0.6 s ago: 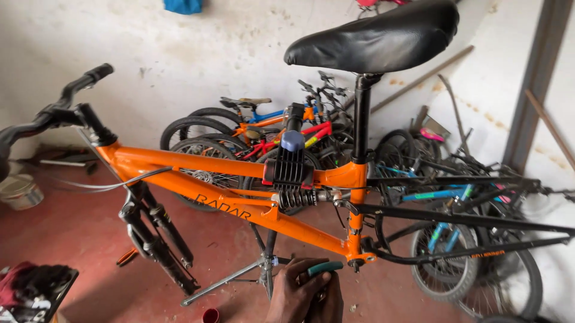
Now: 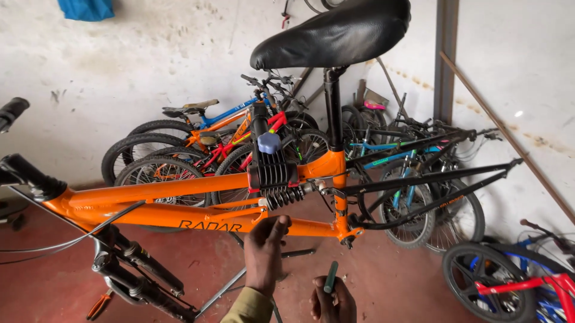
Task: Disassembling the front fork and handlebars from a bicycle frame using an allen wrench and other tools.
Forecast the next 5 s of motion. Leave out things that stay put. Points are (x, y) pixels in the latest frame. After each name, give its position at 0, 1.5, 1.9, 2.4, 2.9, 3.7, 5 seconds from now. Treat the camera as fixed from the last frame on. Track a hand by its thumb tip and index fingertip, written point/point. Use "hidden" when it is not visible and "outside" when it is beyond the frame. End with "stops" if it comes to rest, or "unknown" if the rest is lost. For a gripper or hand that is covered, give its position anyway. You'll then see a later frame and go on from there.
teal T-handle allen wrench: (331, 278) (279, 279) (201, 303) (170, 278) (119, 290) outside outside
black handlebar and front fork assembly: (7, 153) (7, 153) (7, 153) (7, 153) outside outside outside
left hand: (286, 217)/(292, 224) (175, 257)/(188, 265) (83, 284)/(70, 290) (35, 251)/(31, 254) outside outside outside
right hand: (319, 278)/(312, 286) (265, 279)/(261, 290) (184, 308)/(185, 320) (157, 279)/(159, 287) (113, 284)/(124, 275) outside outside

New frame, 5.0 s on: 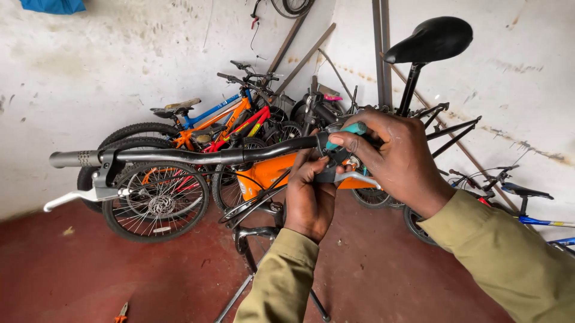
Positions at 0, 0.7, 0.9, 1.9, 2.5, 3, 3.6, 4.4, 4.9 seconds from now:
teal T-handle allen wrench: (346, 136) (332, 145) (341, 135) (329, 153) (306, 170) (265, 161) (276, 192) (287, 180) (274, 180)
black handlebar and front fork assembly: (230, 156) (235, 155) (236, 158) (224, 160) (216, 165) (215, 157) (229, 155) (225, 162) (245, 166)
left hand: (328, 161)/(324, 138) (326, 152)/(320, 139) (327, 154)/(323, 137) (283, 159)/(317, 160) (262, 176)/(302, 185) (231, 204)/(284, 168) (258, 218)/(262, 232) (331, 170)/(292, 171) (265, 174)/(274, 174)
right hand: (335, 135)/(338, 140) (317, 139)/(333, 142) (321, 141)/(331, 143) (303, 158)/(331, 153) (284, 172)/(267, 153) (256, 167)/(247, 151) (256, 182)/(255, 179) (373, 181)/(355, 162) (379, 173)/(361, 165)

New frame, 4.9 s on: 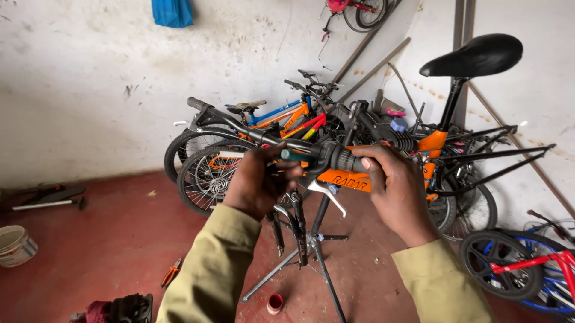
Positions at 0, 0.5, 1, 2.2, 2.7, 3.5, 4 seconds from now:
teal T-handle allen wrench: (289, 155) (252, 159) (141, 133) (164, 135) (164, 136) (166, 138) (175, 138)
black handlebar and front fork assembly: (268, 139) (257, 137) (255, 140) (229, 137) (234, 137) stops
left hand: (282, 148)/(291, 152) (228, 154)/(249, 155) (123, 119)/(143, 137) (150, 148)/(165, 154) (134, 154)/(173, 153) stops
right hand: (368, 158)/(354, 150) (351, 150)/(356, 146) (378, 113)/(377, 124) (156, 133)/(164, 131) (156, 132)/(167, 131) (161, 132)/(167, 131) (167, 126)/(175, 128)

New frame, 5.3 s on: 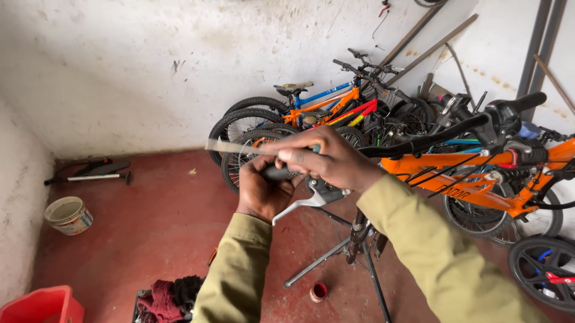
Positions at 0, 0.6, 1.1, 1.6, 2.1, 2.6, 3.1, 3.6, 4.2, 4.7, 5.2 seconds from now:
teal T-handle allen wrench: (301, 153) (313, 162) (325, 164) (284, 193) (344, 148) (332, 161) (326, 172) (315, 165) (311, 174) (247, 222) outside
black handlebar and front fork assembly: (395, 150) (389, 151) (396, 152) (396, 155) (404, 146) (402, 149) (402, 148) (397, 148) (395, 152) (384, 139) (384, 139)
left hand: (271, 155)/(279, 167) (269, 148)/(292, 164) (273, 153)/(298, 155) (277, 157)/(290, 168) (275, 164)/(299, 163) (276, 164)/(301, 166) (285, 169)/(292, 158) (305, 175)/(304, 173) (317, 183)/(306, 181) (200, 205)/(228, 200) outside
right hand: (284, 152)/(266, 149) (287, 156)/(315, 146) (330, 170)/(311, 147) (295, 180)/(284, 178) (328, 153)/(330, 152) (323, 161)/(313, 150) (304, 165)/(302, 172) (277, 170)/(296, 151) (311, 169)/(313, 149) (223, 228)/(223, 214) outside

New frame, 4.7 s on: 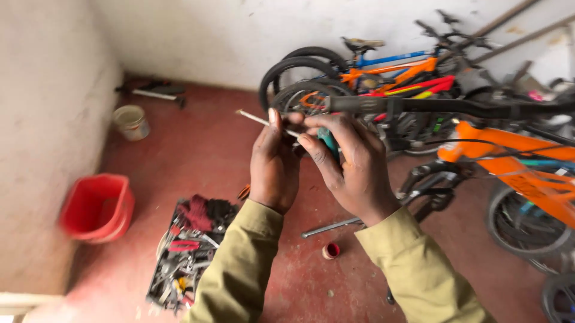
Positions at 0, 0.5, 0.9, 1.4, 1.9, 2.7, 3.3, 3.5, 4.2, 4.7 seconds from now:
teal T-handle allen wrench: (323, 140) (222, 260) (206, 283) (205, 260) (203, 259) hidden hidden hidden hidden hidden
bunch of hex keys with red tag: hidden hidden hidden (196, 284) (194, 281) (248, 245) (432, 211) (437, 206) (371, 122) (366, 123)
left hand: (276, 116)/(302, 120) (208, 246)/(216, 242) (198, 277)/(197, 270) (184, 268)/(184, 262) (190, 284)/(192, 278) (231, 259)/(230, 241) (434, 184)/(426, 200) (440, 145)/(430, 176) (370, 56)/(375, 66) (368, 56)/(379, 67)
right hand: (302, 136)/(304, 124) (218, 248)/(219, 249) (207, 278)/(205, 275) (209, 254)/(205, 252) (188, 283)/(197, 283) (251, 244)/(246, 241) (434, 222)/(430, 201) (542, 233)/(490, 203) (431, 104)/(429, 90) (424, 98)/(415, 96)

